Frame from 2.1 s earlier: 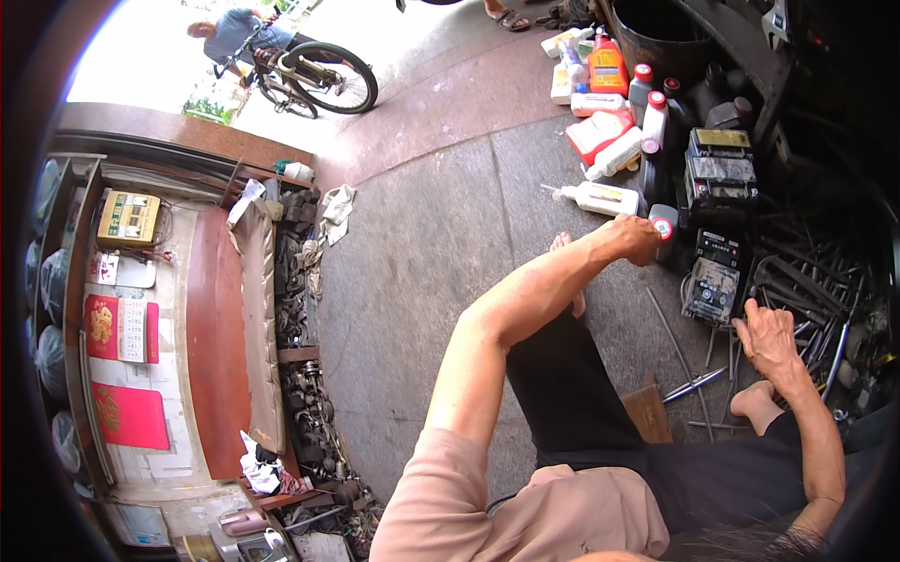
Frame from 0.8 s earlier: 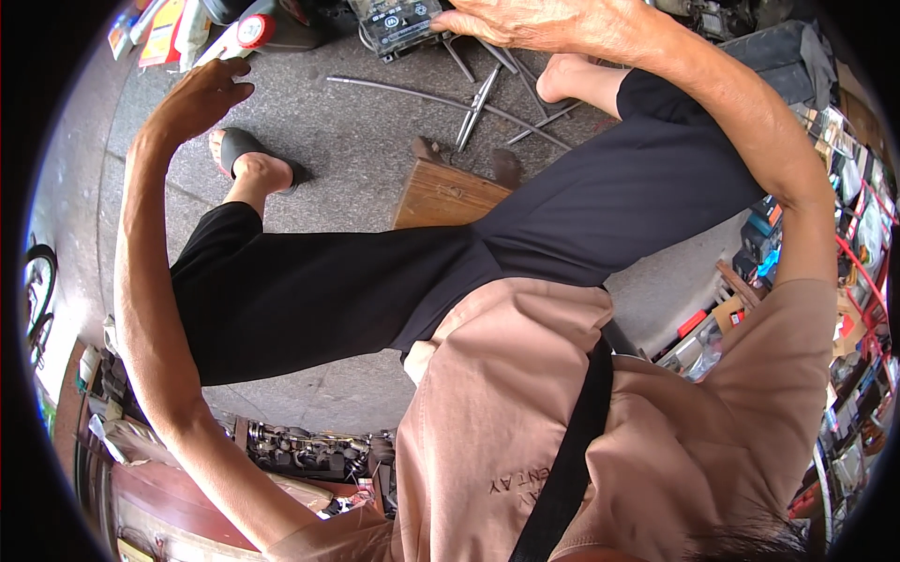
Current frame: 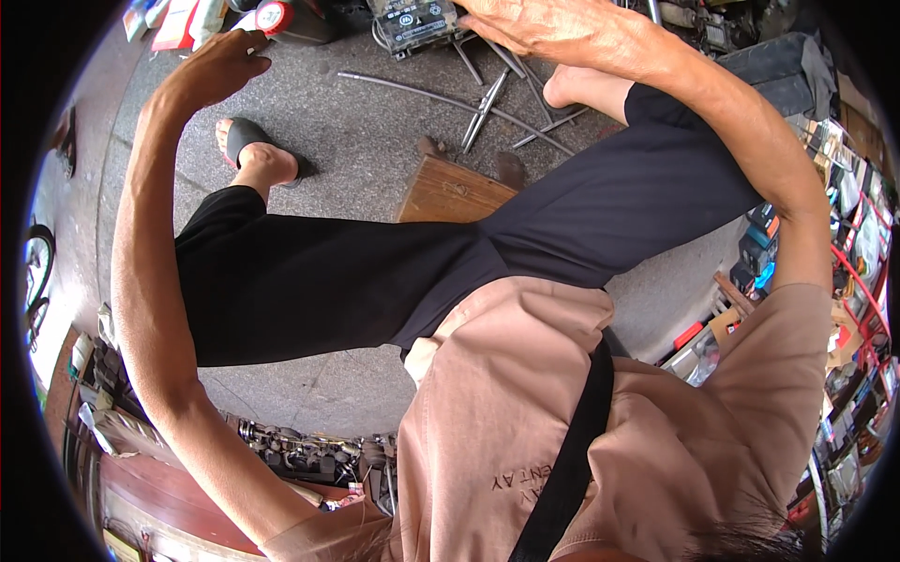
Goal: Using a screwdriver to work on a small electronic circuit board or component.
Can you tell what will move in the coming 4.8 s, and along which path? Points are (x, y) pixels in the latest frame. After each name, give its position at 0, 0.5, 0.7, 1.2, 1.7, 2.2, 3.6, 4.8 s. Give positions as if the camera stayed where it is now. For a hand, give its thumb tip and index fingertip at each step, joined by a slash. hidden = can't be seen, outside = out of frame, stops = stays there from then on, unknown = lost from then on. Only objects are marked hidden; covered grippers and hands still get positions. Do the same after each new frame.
red-handled screwdriver: (463, 25) (462, 21) (471, 12) (480, 18) (479, 17) (475, 13) (476, 18) (475, 33)
left hand: (266, 57)/(265, 45) (272, 57)/(272, 43) (260, 60)/(258, 49) (303, 58)/(295, 47) stops
right hand: (484, 24)/outside (488, 21)/outside (484, 27)/outside (502, 17)/outside (499, 17)/(495, 1) (499, 16)/outside (499, 21)/outside (502, 34)/(480, 24)

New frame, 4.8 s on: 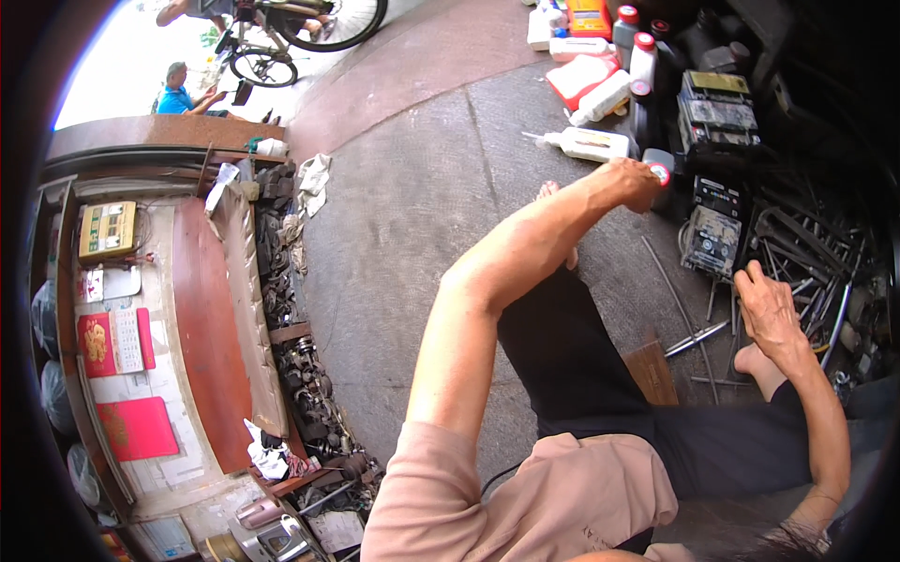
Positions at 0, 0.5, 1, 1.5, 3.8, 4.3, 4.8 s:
red-handled screwdriver: (737, 285) (741, 269) (746, 272) (786, 316) hidden hidden hidden
left hand: (639, 207)/(637, 193) (628, 196)/(627, 183) (620, 200)/(619, 187) (685, 246)/(680, 240) (673, 280)/(673, 270) (676, 278)/(680, 265) (687, 271)/(683, 265)
right hand: (747, 296)/(743, 282) (745, 283)/(750, 272) (750, 284)/(760, 277) (785, 333)/(799, 325) (830, 407)/(822, 363) unknown

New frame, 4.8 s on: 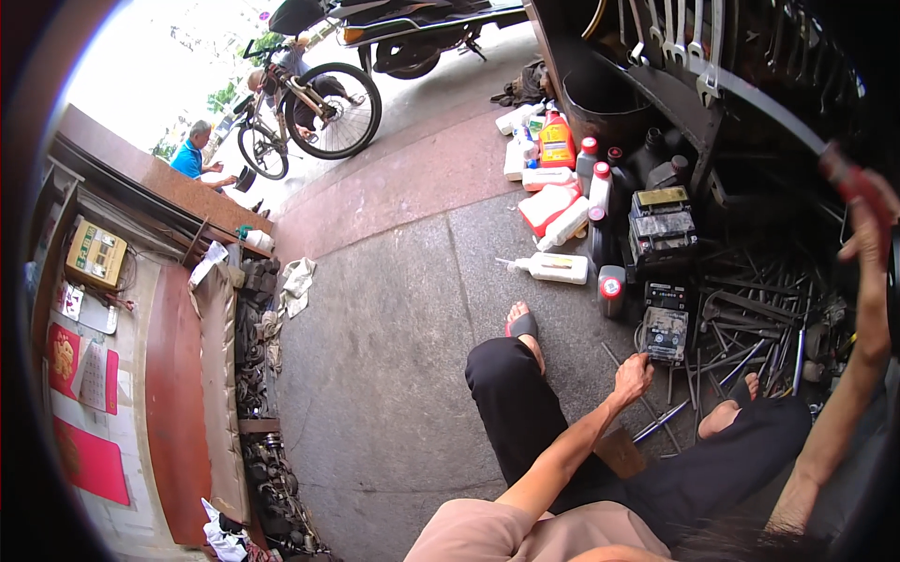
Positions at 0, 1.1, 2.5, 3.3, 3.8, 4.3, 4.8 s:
red-handled screwdriver: (835, 164) (740, 277) (742, 288) (743, 287) (726, 301) (715, 308) (711, 308)
left hand: (657, 367)/(653, 363) (647, 219)/(647, 229) (603, 191)/(615, 201) (618, 201)/(622, 201) (619, 207)/(625, 211) (617, 209)/(620, 214) (616, 210)/(618, 215)
right hand: (838, 227)/(838, 200) (748, 292)/(758, 272) (752, 325)/(775, 291) (757, 322)/(774, 291) (732, 336)/(756, 303) (719, 343)/(743, 310) (715, 343)/(737, 311)

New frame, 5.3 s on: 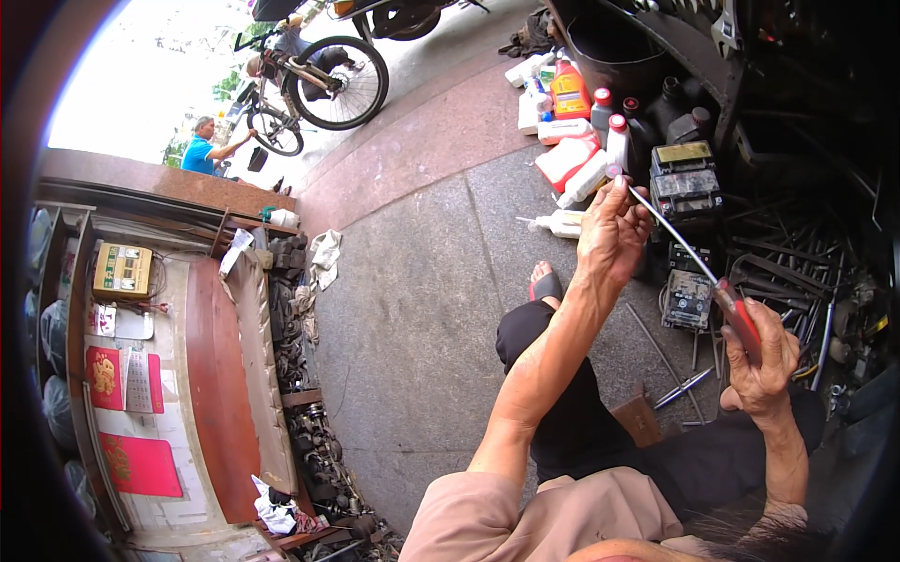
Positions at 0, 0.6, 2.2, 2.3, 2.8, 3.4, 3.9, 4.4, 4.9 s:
red-handled screwdriver: (727, 295) (723, 297) (688, 351) (687, 351) (685, 339) (674, 330) stops
left hand: (618, 180)/(624, 182) (644, 237)/(652, 243) (665, 328)/(673, 329) (665, 328)/(673, 329) (668, 327)/(672, 331) (676, 333)/(667, 317) stops
right hand: (728, 332)/(753, 300) (728, 327)/(742, 304) (696, 373)/(693, 356) (696, 373)/(693, 356) (700, 362)/(696, 347) (686, 344)/(684, 332) (685, 343)/(686, 332) (686, 338)/(692, 322) (685, 337)/(692, 325)

